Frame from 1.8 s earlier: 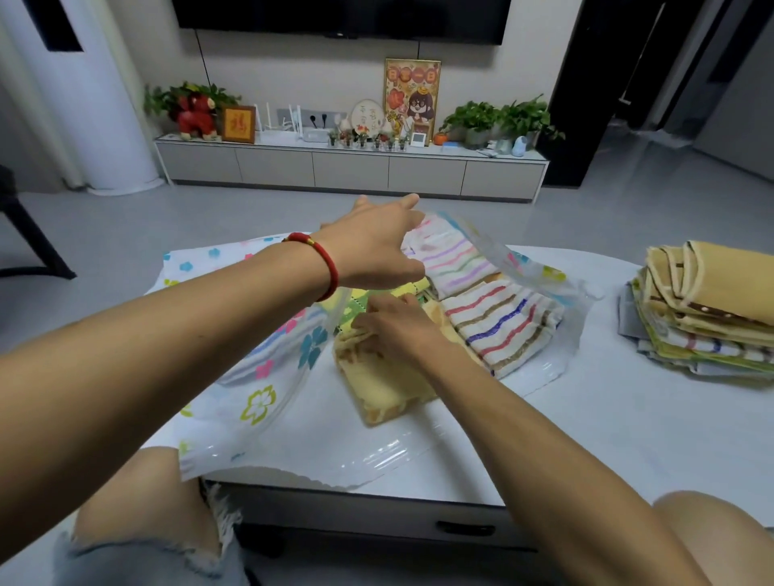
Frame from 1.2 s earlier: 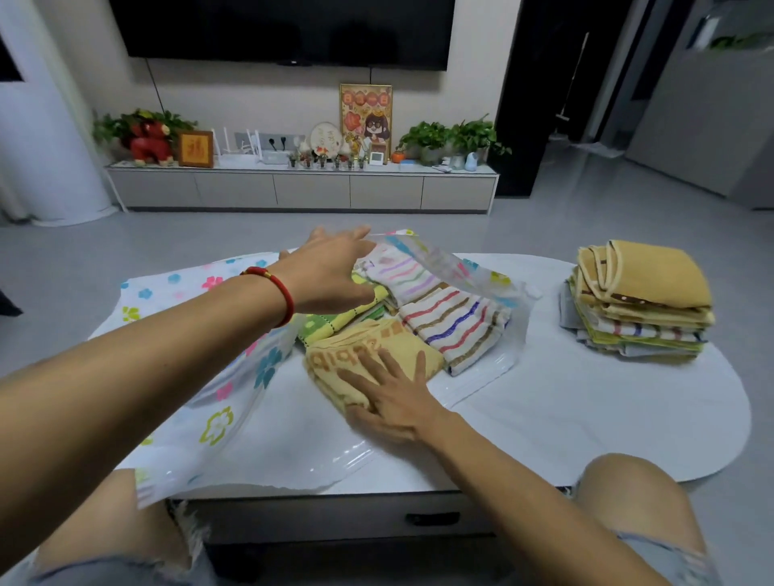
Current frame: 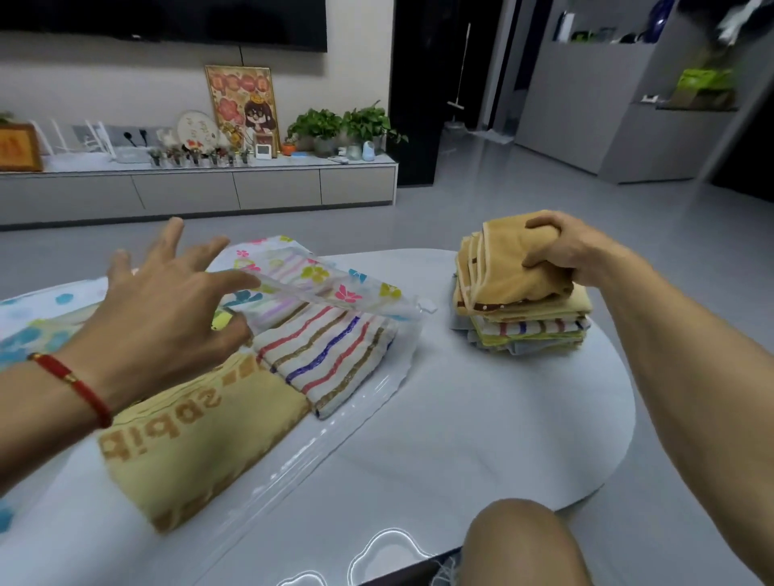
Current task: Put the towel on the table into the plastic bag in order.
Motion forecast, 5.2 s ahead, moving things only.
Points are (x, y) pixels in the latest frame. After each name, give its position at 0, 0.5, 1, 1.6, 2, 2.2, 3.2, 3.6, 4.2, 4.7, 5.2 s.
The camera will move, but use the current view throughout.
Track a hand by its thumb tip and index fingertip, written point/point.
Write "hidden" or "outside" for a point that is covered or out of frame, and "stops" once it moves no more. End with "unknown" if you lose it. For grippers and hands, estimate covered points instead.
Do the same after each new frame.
flower-print plastic bag: (193, 369) (36, 459) outside outside outside (1, 471) (137, 375) (174, 357) (99, 415) (79, 431) (98, 424)
tan-orange towel: (514, 260) (379, 459) (25, 426) (23, 484) outside outside (18, 555) stops
yellow lettered towel: (544, 306) (544, 306) (544, 306) (544, 306) (544, 306) (544, 306) (544, 306) (509, 276) (508, 422) (321, 340) (320, 341)
left hand: (251, 322)/(257, 283) (52, 459)/(89, 408) outside outside outside outside (294, 403)/(294, 362) (302, 373)/(301, 329) (264, 337)/(258, 293) (244, 323)/(238, 288) (259, 328)/(252, 280)
right hand: (522, 264)/(522, 228) (393, 422)/(367, 384) outside/(27, 414) outside outside outside (545, 292)/(544, 277) (555, 288)/(566, 269) (530, 354)/(486, 338) (338, 355)/(339, 325) (348, 347)/(351, 322)

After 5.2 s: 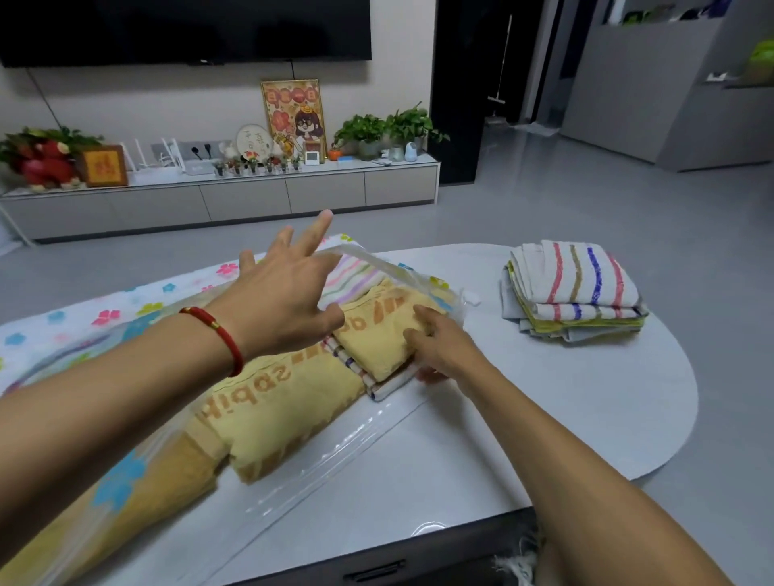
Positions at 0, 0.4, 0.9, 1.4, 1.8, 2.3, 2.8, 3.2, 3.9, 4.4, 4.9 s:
flower-print plastic bag: (230, 381) (267, 362) (297, 350) (250, 374) (201, 402) (213, 388) (212, 397) (234, 378) (305, 333) (263, 367) (195, 395)
white striped towel: (574, 278) (574, 278) (566, 276) (598, 339) (407, 501) (270, 379) (271, 396) (295, 389) stops
green and yellow towel: (574, 324) (574, 324) (574, 324) (574, 324) (574, 324) (574, 324) (574, 324) (574, 324) (562, 291) (578, 340) (319, 487)
left hand: (346, 309)/(337, 270) (370, 306)/(366, 249) (375, 326)/(366, 260) (318, 355)/(308, 309) (255, 346)/(259, 274) (261, 328)/(261, 270) (279, 327)/(285, 267) (347, 329)/(345, 292) (371, 331)/(376, 304) (298, 362)/(298, 345) (148, 398)/(165, 331)
right hand: (410, 332)/(411, 310) (592, 283)/(590, 272) (616, 285)/(601, 276) (596, 293)/(577, 295) (418, 410)/(391, 398) (281, 391)/(293, 365) (307, 402)/(308, 381) (521, 328)/(516, 338) (582, 297)/(583, 266) (591, 308)/(582, 300) (305, 456)/(288, 425)

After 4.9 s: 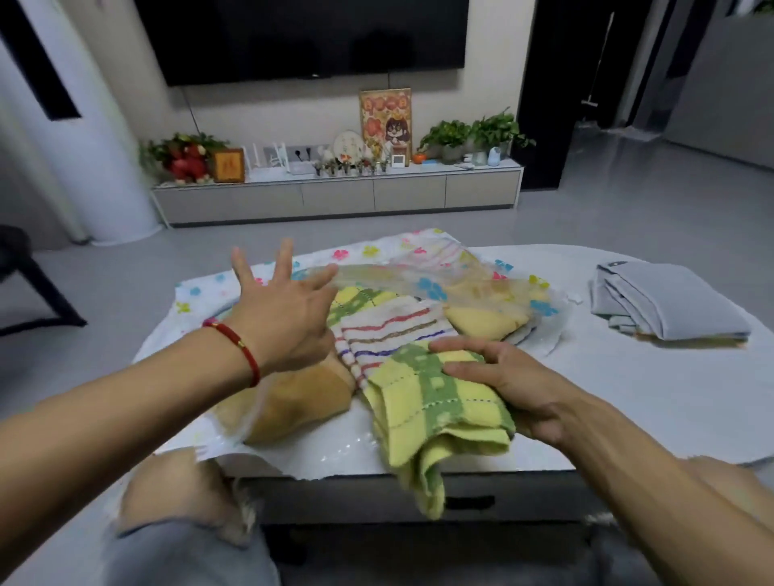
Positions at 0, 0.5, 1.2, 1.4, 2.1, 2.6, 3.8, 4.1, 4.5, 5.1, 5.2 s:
flower-print plastic bag: (357, 326) (354, 318) (350, 328) (346, 330) (403, 307) (413, 302) (362, 335) (364, 331) (384, 321) stops
yellow lettered towel: (486, 312) (486, 312) (486, 312) (481, 314) (499, 301) stops
green and yellow towel: (435, 411) (298, 364) (282, 397) stops
gray towel: (669, 300) (669, 300) (669, 300) (669, 300) (647, 295) (664, 305) (420, 305) (419, 306) (432, 314) stops
yellow lettered towel: (701, 343) (701, 343) (701, 343) (701, 343) (701, 343) (701, 343) (701, 343) (701, 343) (673, 299) (642, 352) (634, 362)
left hand: (332, 321)/(338, 280) (323, 291)/(320, 269) (419, 328)/(419, 296) (440, 329)/(438, 297) (481, 292)/(484, 259) (477, 294)/(481, 262) (447, 247)/(433, 229) (451, 255)/(434, 238) (476, 275)/(463, 245) (480, 290)/(470, 260) (472, 296)/(464, 266)
right hand: (442, 373)/(426, 353) (290, 388)/(286, 359) (430, 349)/(429, 336) (470, 342)/(486, 321) (693, 295)/(691, 286) (679, 303)/(677, 281) (432, 311)/(441, 286) (454, 311)/(455, 295) (645, 315)/(646, 309) (625, 341)/(621, 349) (656, 348)/(659, 339)

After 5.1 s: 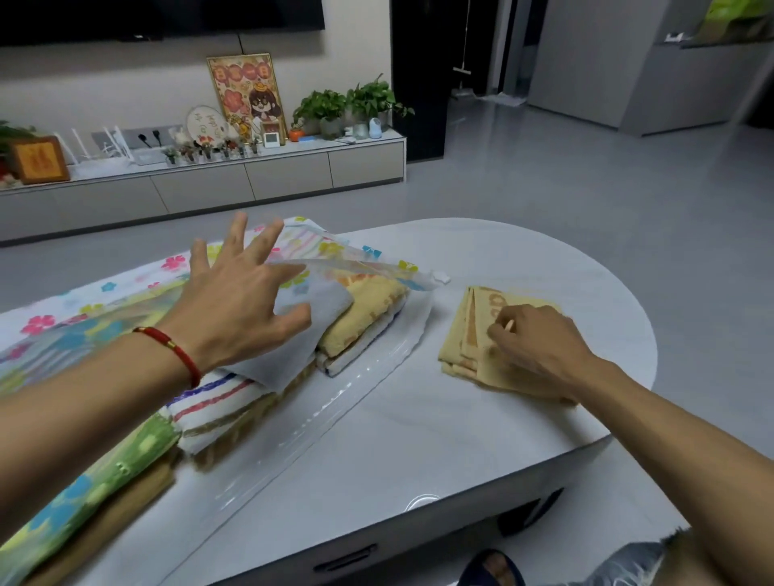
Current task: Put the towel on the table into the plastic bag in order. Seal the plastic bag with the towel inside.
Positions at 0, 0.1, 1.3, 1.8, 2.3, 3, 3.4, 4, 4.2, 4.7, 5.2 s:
flower-print plastic bag: (187, 369) (184, 374) (87, 412) (95, 409) (97, 413) (190, 365) (174, 382) (232, 357) (243, 347) (245, 353) (244, 359)
gray towel: (296, 332) (296, 332) (296, 332) (266, 317) (294, 339) stops
yellow lettered towel: (508, 342) (505, 350) (112, 421) (140, 382) stops
left hand: (311, 304)/(304, 263) (302, 315)/(297, 271) (47, 346)/(71, 300) (71, 370)/(103, 330) (130, 407)/(147, 355) (159, 474)/(192, 417) (186, 527)/(167, 542) (505, 371)/(495, 352) (492, 373)/(484, 369) (463, 393)/(456, 392) (445, 396)/(438, 404)
right hand: (496, 325)/(496, 331) (527, 326)/(530, 313) (108, 436)/(121, 402) (259, 339)/(295, 322) (316, 364)/(317, 329) (357, 449)/(366, 430) (500, 345)/(493, 347) (492, 368)/(497, 366) (494, 366)/(508, 366) (489, 353)/(500, 367) (490, 375)/(499, 385)

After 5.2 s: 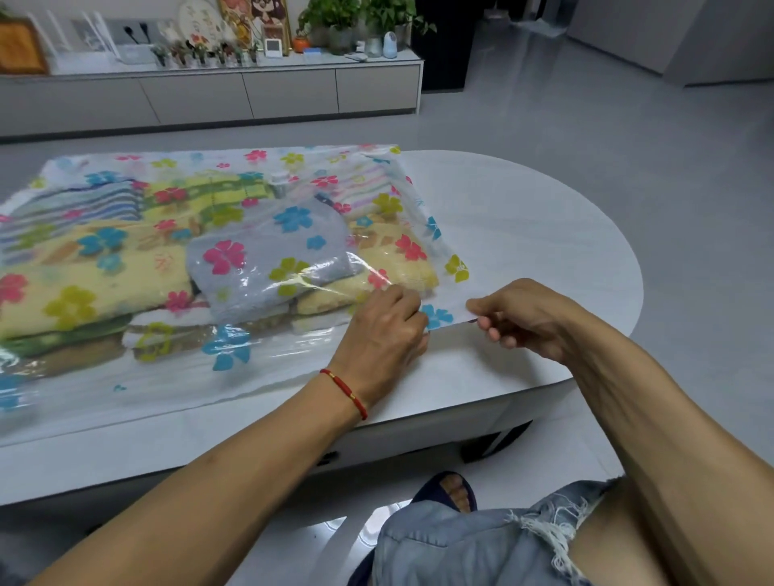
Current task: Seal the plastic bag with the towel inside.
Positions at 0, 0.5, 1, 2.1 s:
flower-print plastic bag: (212, 266) (183, 271) (183, 267) (179, 278)
left hand: (417, 324)/(409, 331) (333, 341)/(329, 343) (298, 351)/(287, 361) outside
right hand: (467, 309)/(474, 319) (492, 303)/(507, 308) (387, 343)/(374, 337) (234, 400)/(196, 378)

